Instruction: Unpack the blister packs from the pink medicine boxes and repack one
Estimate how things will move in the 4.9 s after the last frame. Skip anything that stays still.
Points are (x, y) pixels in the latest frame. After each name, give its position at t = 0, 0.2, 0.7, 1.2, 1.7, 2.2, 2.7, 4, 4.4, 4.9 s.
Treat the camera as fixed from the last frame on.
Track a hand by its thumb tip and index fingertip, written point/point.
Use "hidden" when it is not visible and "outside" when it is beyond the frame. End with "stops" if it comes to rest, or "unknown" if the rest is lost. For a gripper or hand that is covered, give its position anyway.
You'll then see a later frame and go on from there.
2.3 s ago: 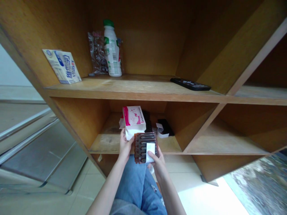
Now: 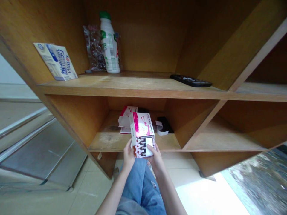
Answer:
pink and white medicine box: (143, 125) (145, 127) (147, 127) (141, 127) (143, 128) (141, 130) (142, 134) (145, 137) stops
left hand: (136, 144)/(136, 137) (138, 145)/(137, 140) (149, 155)/(135, 134) (147, 151)/(132, 137) (146, 150)/(133, 138) (145, 149)/(131, 140) (141, 149)/(131, 145) (145, 149)/(137, 144) (143, 147)/(139, 141) (144, 149)/(141, 141)
right hand: (147, 144)/(149, 140) (149, 142)/(150, 139) (150, 142)/(152, 137) (150, 145)/(150, 136) (147, 144)/(148, 140) (146, 150)/(148, 139) (147, 148)/(151, 150) (149, 150)/(156, 141) (148, 150)/(155, 143) (150, 146)/(155, 141)

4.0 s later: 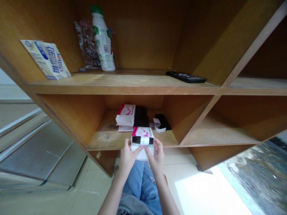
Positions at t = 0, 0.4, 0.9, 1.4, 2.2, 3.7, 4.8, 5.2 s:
pink and white medicine box: (143, 134) (142, 136) (143, 136) (142, 137) (142, 137) (142, 140) stops
left hand: (142, 146)/(134, 142) (141, 144)/(137, 138) (142, 146)/(138, 139) (136, 143)/(136, 138) (133, 160)/(136, 141) (136, 146)/(134, 144) (137, 150)/(134, 145) (136, 148)/(133, 146)
right hand: (147, 147)/(153, 138) (145, 147)/(153, 140) (148, 143)/(153, 138) (151, 146)/(152, 137) (149, 166)/(153, 142) (150, 149)/(151, 144) (148, 151)/(149, 147) (146, 150)/(149, 147)

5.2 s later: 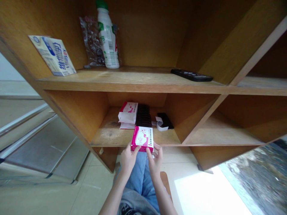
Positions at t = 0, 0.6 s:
pink and white medicine box: (143, 139) (131, 142)
left hand: (138, 145)/(135, 143) (126, 149)/(124, 147)
right hand: (149, 148)/(152, 145) (138, 153)/(141, 148)

